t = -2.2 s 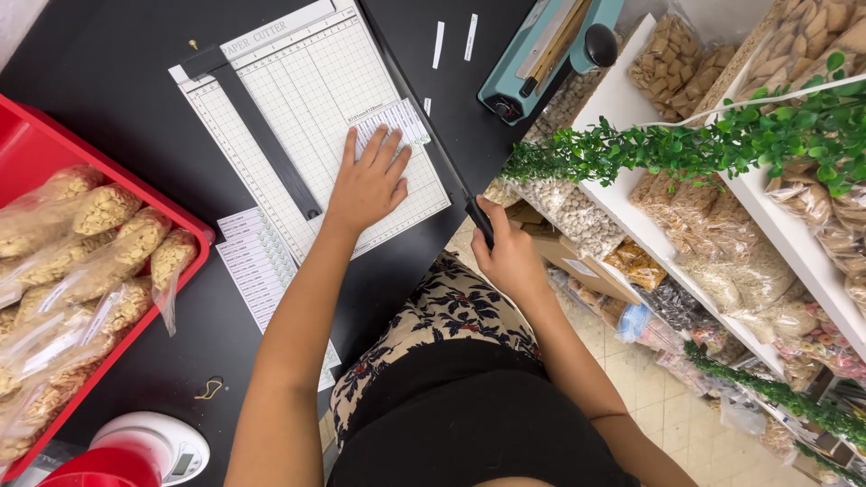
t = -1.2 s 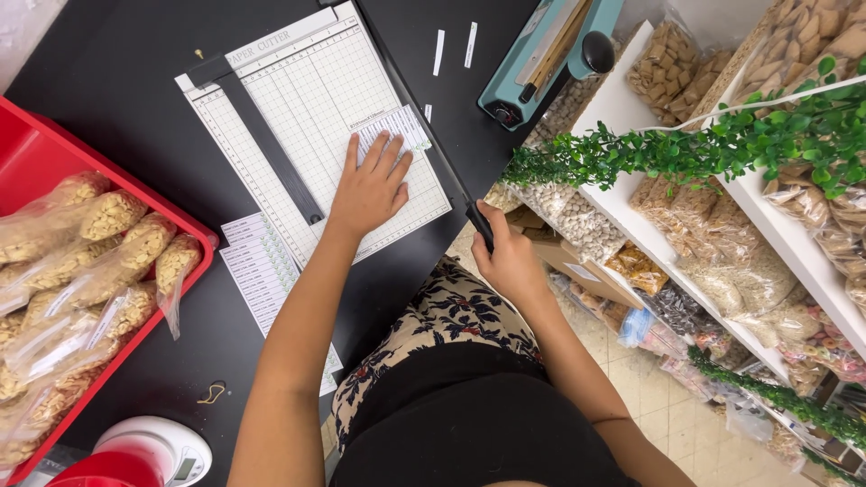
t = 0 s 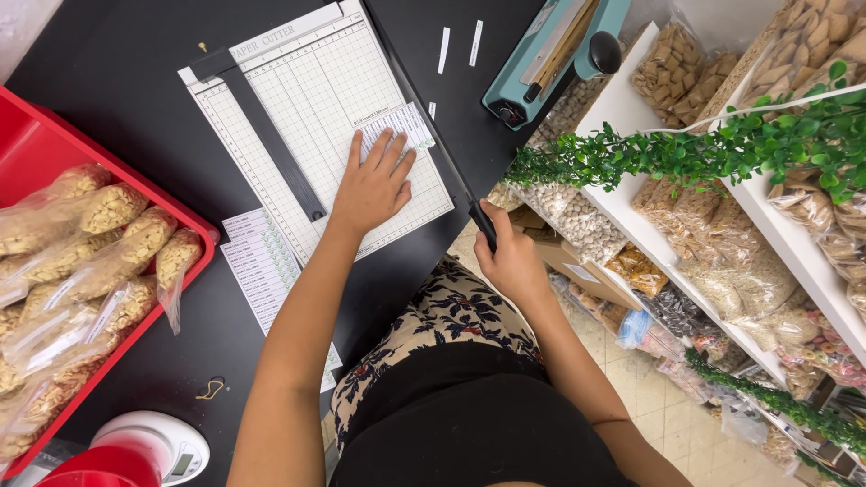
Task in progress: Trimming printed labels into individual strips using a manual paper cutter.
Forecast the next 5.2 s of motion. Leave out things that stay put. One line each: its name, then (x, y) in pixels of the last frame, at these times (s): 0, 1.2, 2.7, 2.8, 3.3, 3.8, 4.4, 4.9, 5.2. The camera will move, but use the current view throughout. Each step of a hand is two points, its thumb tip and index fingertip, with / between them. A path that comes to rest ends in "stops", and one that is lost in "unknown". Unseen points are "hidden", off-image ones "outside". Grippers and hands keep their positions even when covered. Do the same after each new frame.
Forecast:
right hand: (483, 234)/(482, 207) (483, 238)/(482, 209) (482, 240)/(481, 210) (482, 239)/(481, 210) (483, 239)/(480, 210) (481, 240)/(480, 211) (470, 237)/(470, 216) (462, 237)/(465, 217) (472, 240)/(473, 214)

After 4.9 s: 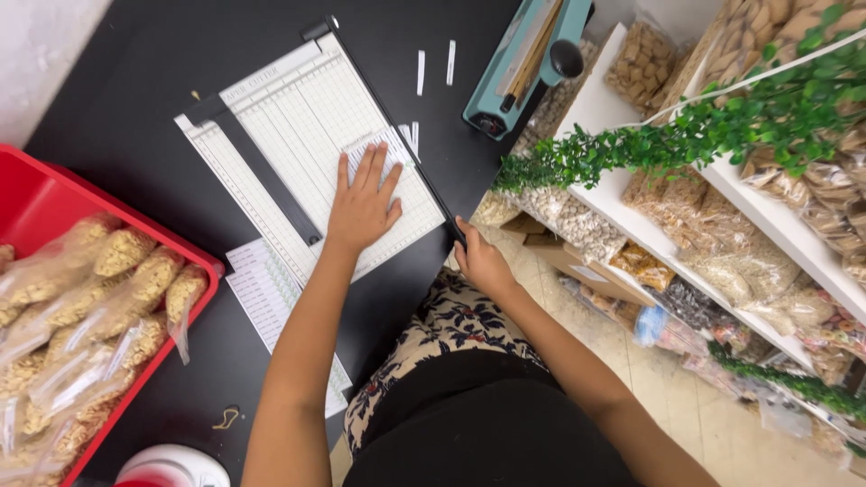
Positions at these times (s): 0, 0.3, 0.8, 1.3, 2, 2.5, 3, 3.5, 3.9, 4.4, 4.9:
black paper cutter blade arm with handle: (401, 138) (405, 139) (411, 143) (411, 144) (405, 137) (411, 150) stops

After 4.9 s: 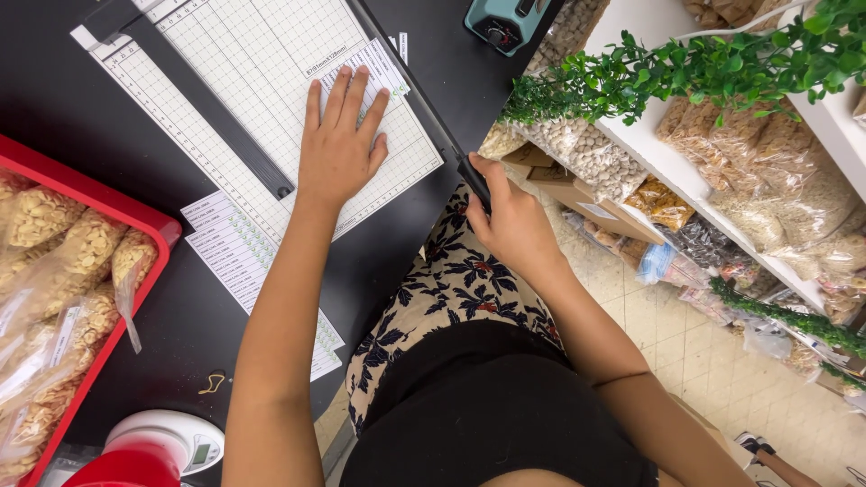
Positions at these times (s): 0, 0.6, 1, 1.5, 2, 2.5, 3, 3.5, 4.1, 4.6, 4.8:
black paper cutter blade arm with handle: (405, 72) (404, 73) (404, 74) (392, 54) (395, 61) (395, 59) (395, 60) (390, 55) (385, 53) (397, 61) (396, 61)

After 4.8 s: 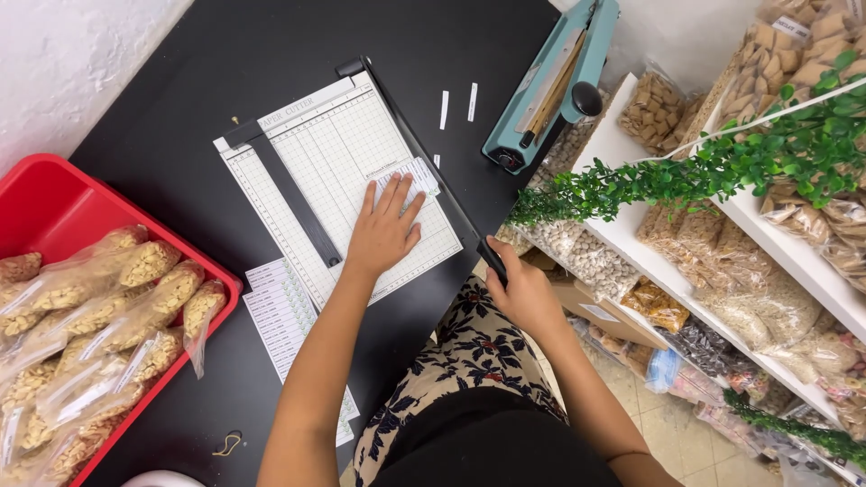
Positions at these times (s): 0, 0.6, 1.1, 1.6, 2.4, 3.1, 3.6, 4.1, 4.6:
right hand: (492, 272)/(489, 245) (491, 271)/(488, 245) (492, 271)/(488, 244) (491, 271)/(488, 243) (491, 272)/(488, 244) (492, 271)/(489, 244) (490, 272)/(487, 245) (473, 271)/(475, 250) (480, 274)/(480, 252)

